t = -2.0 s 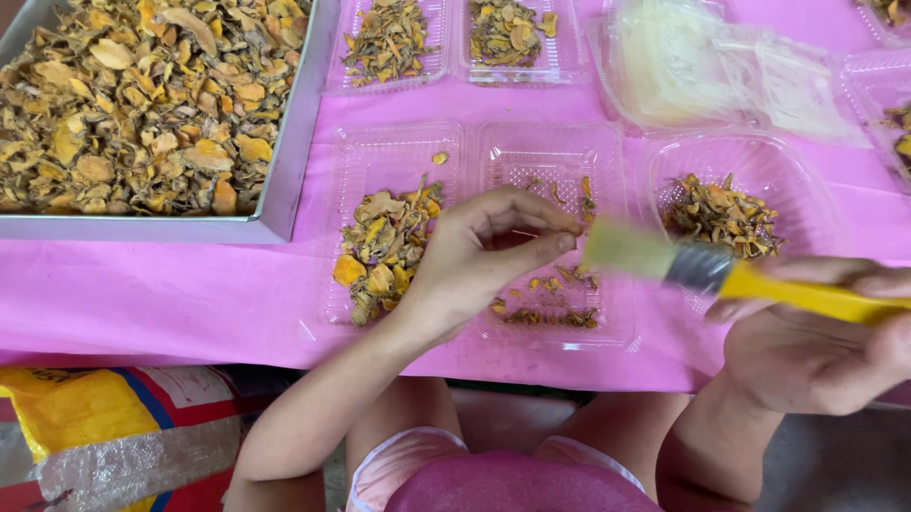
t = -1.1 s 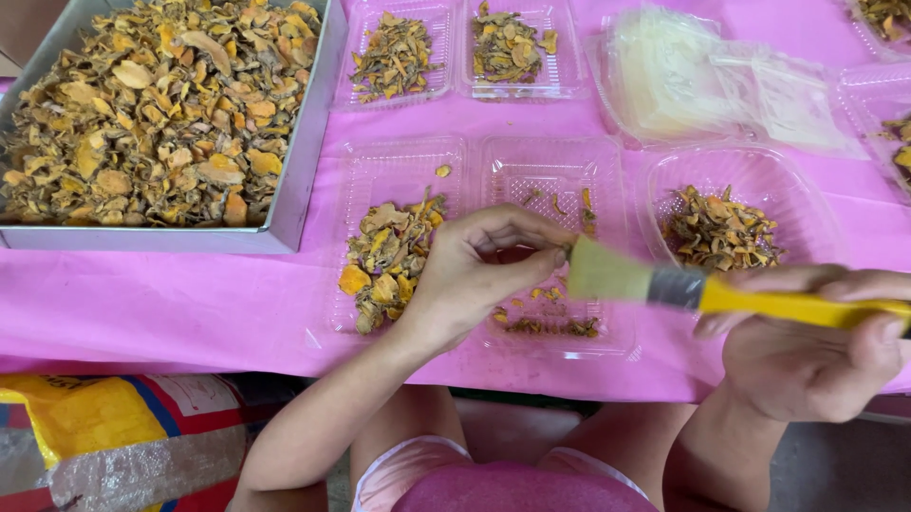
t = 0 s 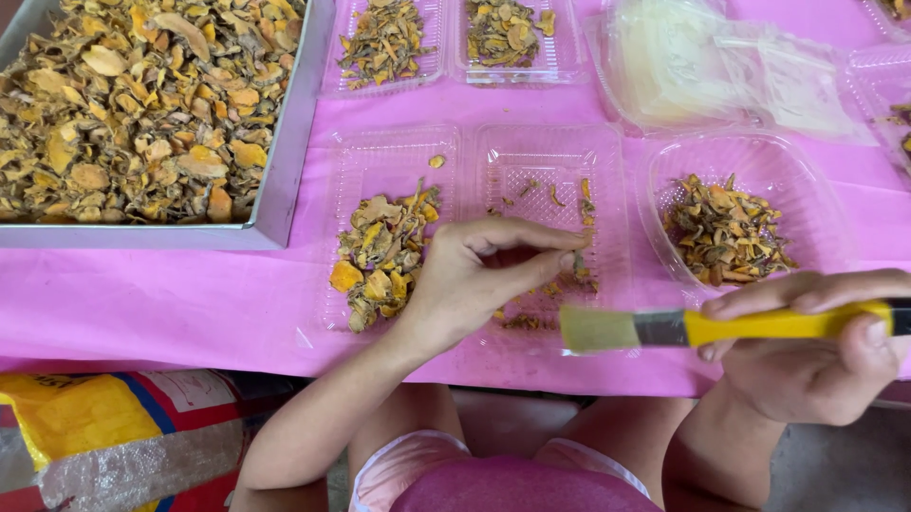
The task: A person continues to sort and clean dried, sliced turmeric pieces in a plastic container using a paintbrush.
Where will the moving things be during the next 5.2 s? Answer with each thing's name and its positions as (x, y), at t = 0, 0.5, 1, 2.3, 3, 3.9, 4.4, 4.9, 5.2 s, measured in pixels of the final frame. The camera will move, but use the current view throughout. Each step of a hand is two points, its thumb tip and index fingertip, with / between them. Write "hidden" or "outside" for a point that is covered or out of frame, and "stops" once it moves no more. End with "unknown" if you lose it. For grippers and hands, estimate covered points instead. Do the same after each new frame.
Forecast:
yellow-handled paintbrush: (723, 326) (720, 320) (733, 303) (832, 284) (823, 286) (817, 290) (814, 294) (788, 294) (747, 298)
small greyish dried turmeric piece: (579, 263) (578, 259) (573, 252) (592, 293) (588, 298) hidden hidden hidden (588, 257)
left hand: (569, 263)/(580, 239) (568, 261)/(580, 240) (570, 254)/(582, 232) (567, 337)/(596, 345) (557, 339)/(578, 352) (559, 341)/(564, 335) (552, 347)/(571, 355) (577, 292)/(586, 299) (577, 264)/(593, 256)
right hand: (885, 325)/(825, 309) (869, 319)/(820, 301) (884, 324)/(820, 308) outside/(889, 303) outside/(863, 302) outside/(858, 305) outside/(853, 308) outside/(840, 297) (886, 312)/(844, 287)

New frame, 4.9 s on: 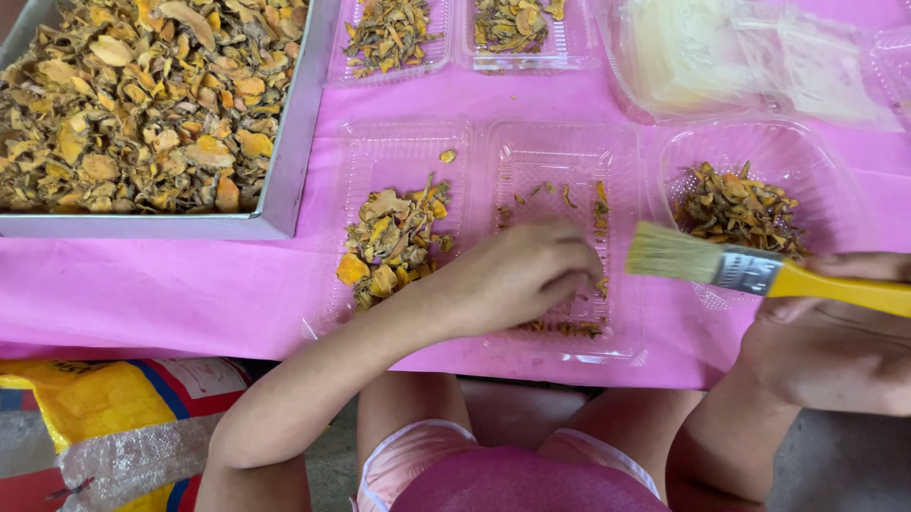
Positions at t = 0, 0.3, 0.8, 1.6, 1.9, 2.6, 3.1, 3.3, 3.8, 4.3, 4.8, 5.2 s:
yellow-handled paintbrush: (797, 280) (754, 284) (740, 297) (765, 279) (767, 277) (765, 254) (758, 249) (744, 266) (792, 282) (802, 291) (739, 263) (731, 271)
small greyish dried turmeric piece: hidden (592, 242) (593, 241) (602, 237) (600, 239) (593, 226) (590, 209) (585, 211) hidden hidden hidden hidden
left hand: (581, 277)/(589, 285) (580, 250)/(596, 241) (579, 244)/(594, 222) (586, 243)/(603, 236) (585, 240)/(598, 238) (590, 232)/(596, 231) (581, 218)/(591, 199) (581, 211)/(589, 197) (676, 136)/(685, 137) (560, 173)/(566, 197) (491, 278)/(496, 281) (484, 282)/(505, 290)
right hand: outside/(850, 284) (897, 298)/(855, 273) (889, 299)/(842, 275) (895, 340)/(871, 271) (902, 333)/(869, 271) (895, 303)/(863, 253) (896, 285)/(857, 250) (895, 292)/(850, 259) outside/(893, 291) outside/(906, 268) (870, 286)/(831, 254) (858, 294)/(822, 261)

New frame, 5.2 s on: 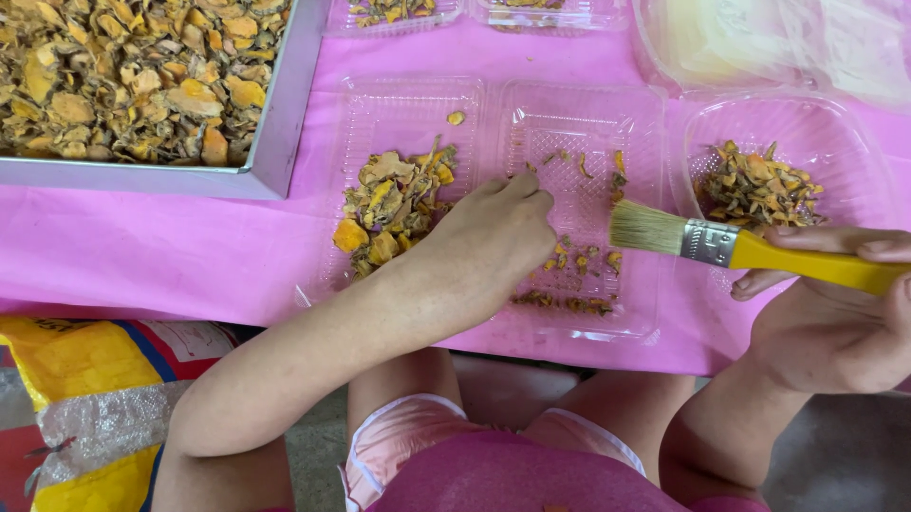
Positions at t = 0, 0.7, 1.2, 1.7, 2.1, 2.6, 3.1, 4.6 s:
yellow-handled paintbrush: (763, 252) (772, 276) (757, 308) (880, 286) (748, 288) (774, 285) (733, 292) (744, 282)
thin dried turmeric sliver: hidden (600, 214) (623, 194) hidden hidden hidden hidden hidden
left hand: (501, 253)/(522, 262) (587, 218)/(587, 216) (610, 203)/(618, 204) (755, 149)/(754, 179) (585, 197)/(584, 204) (552, 185)/(566, 210) (514, 214)/(559, 227) (723, 158)/(723, 155)
right hand: (899, 280)/(863, 245) (872, 335)/(865, 298) outside/(869, 293) outside/(893, 308) (827, 338)/(823, 302) (850, 371)/(853, 323) (818, 359)/(802, 318) (825, 344)/(835, 305)

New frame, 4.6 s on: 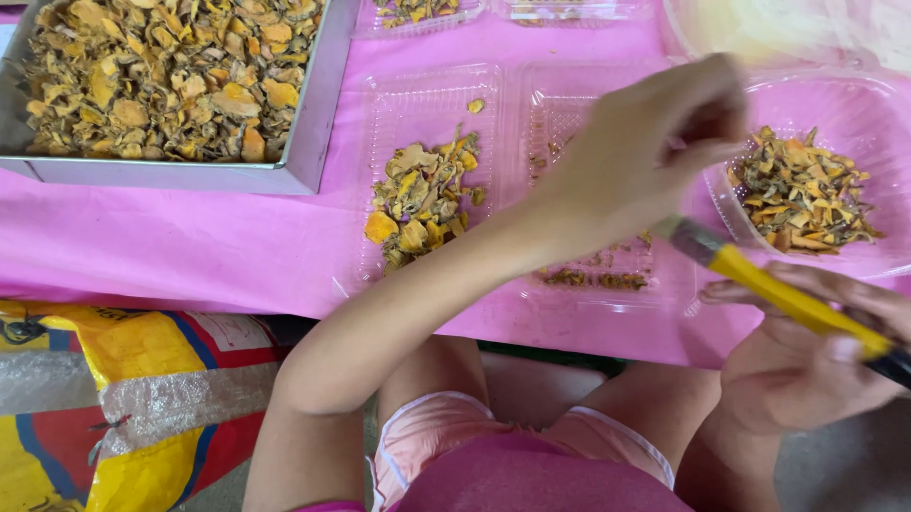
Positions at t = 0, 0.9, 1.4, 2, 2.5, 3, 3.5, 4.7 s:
yellow-handled paintbrush: (754, 276) (692, 256) (691, 247) (759, 258) (823, 256) (808, 254) (771, 236) (775, 243)
small orange dried turmeric piece: (641, 135) (641, 135) (641, 135) (641, 135) (641, 150) (641, 167) (617, 152) (614, 158)
left hand: (724, 147)/(720, 144) (699, 160)/(676, 160) (544, 152)/(549, 130) (631, 171)/(645, 133) (644, 162)/(640, 161) (627, 168)/(634, 172) (607, 157)/(624, 153) (602, 146)/(619, 156)
right hand: (839, 340)/(853, 300) (734, 314)/(720, 282) (780, 320)/(731, 284) (858, 313)/(841, 285) outside outside/(902, 311) outside/(886, 270) outside/(902, 292)

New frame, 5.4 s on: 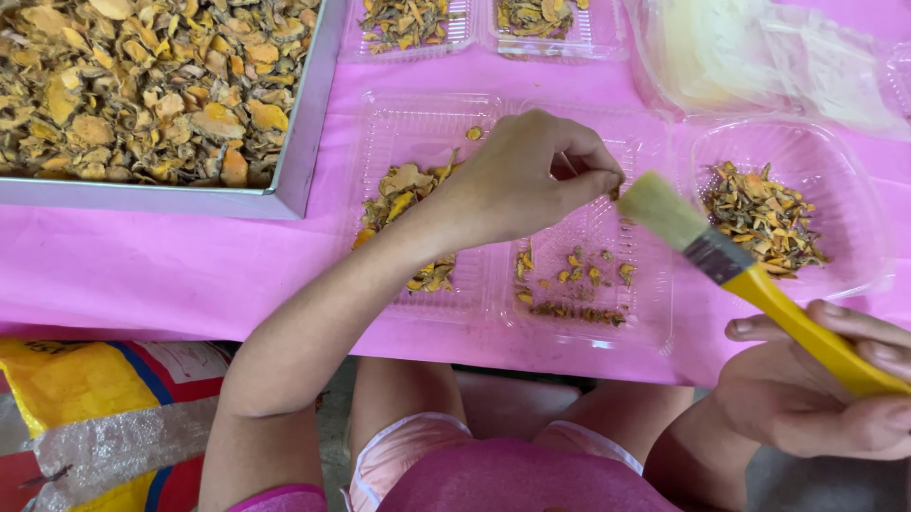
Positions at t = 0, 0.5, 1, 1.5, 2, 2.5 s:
yellow-handled paintbrush: (766, 293) (738, 300) (739, 303) (764, 280) (738, 302) (788, 360)
small orange dried turmeric piece: (615, 191) (609, 188) (620, 187) (643, 180) (658, 175) hidden
left hand: (609, 178)/(617, 195) (603, 181)/(623, 183) (606, 187)/(630, 181) (615, 180)/(636, 179) (621, 175)/(641, 171) (781, 168)/(780, 198)
right hand: (901, 413)/(860, 327) (881, 412)/(843, 331) (880, 418)/(841, 330) (902, 396)/(872, 311) (896, 383)/(842, 345) outside/(888, 430)

